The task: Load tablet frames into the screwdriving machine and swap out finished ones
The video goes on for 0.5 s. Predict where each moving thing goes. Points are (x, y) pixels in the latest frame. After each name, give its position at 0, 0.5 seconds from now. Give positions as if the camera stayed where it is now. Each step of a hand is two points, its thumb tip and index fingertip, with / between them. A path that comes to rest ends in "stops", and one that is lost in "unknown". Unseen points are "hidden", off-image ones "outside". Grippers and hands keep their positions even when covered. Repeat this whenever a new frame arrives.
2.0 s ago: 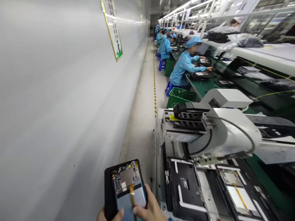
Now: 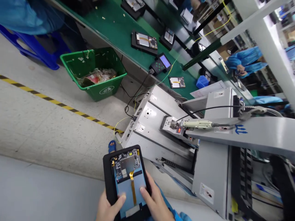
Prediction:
left hand: (125, 191)/(122, 183) (120, 188)/(116, 186)
right hand: (142, 187)/(143, 170) (137, 183)/(139, 168)

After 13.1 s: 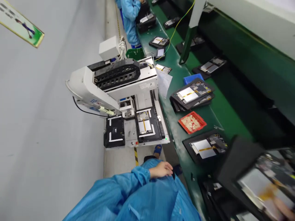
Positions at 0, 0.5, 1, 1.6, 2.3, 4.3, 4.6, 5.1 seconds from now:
open tablet frame with orange ribbon cable: hidden hidden hidden hidden hidden hidden (255, 170) (215, 157)
left hand: (171, 175)/(171, 170) (143, 158)/(142, 157) (149, 165)/(148, 163) (142, 169)/(141, 167) (144, 163)/(143, 164) (175, 165)/(172, 162) (170, 159)/(168, 157) (170, 157)/(169, 154)

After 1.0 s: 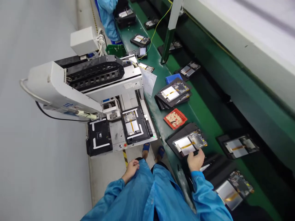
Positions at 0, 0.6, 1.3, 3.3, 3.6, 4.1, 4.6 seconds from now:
open tablet frame with orange ribbon cable: hidden hidden hidden hidden (224, 153) (196, 147) (195, 146)
left hand: (140, 165)/(138, 163) (133, 170)/(132, 169) (134, 165)/(134, 166) (164, 161)/(161, 158) (159, 156)/(157, 154) (160, 154)/(158, 151) (172, 149)/(173, 142)
right hand: (191, 150)/(195, 146) (157, 145)/(155, 136) (157, 146)/(156, 139) unknown

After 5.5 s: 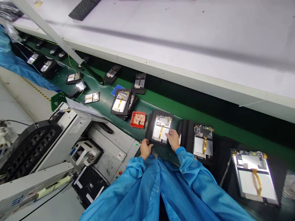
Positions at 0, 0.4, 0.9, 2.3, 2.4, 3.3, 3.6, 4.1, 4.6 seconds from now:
open tablet frame with orange ribbon cable: (161, 129) (161, 129) (160, 130) (145, 136) (144, 136) (141, 138) (140, 138) stops
left hand: (151, 145)/(149, 142) (152, 141)/(150, 143) (154, 144)/(153, 145) (143, 149)/(143, 141) (141, 150)/(142, 142) (145, 168)/(142, 150) (143, 166)/(140, 149) (141, 170)/(139, 150) (141, 165)/(135, 148)
right hand: (165, 133)/(169, 131) (164, 133)/(167, 131) (164, 135)/(166, 132) (146, 166)/(149, 163) (147, 166)/(150, 164) (146, 162)/(151, 162) (146, 164)/(149, 162) (146, 163)/(149, 162) (144, 165)/(147, 155)

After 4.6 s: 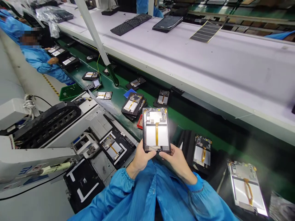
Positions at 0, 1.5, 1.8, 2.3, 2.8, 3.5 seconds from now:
open tablet frame with orange ribbon cable: (156, 129) (148, 127) (145, 127) (136, 125) (120, 137) (117, 139)
left hand: (157, 151)/(152, 139) (149, 151)/(146, 139) (146, 150)/(143, 139) (140, 145)/(136, 137) (127, 149)/(121, 144) (123, 153)/(117, 147)
right hand: (160, 152)/(161, 147) (155, 150)/(155, 154) (152, 149)/(153, 153) (144, 145)/(145, 149) (146, 120)/(145, 121) (144, 143)/(144, 142)

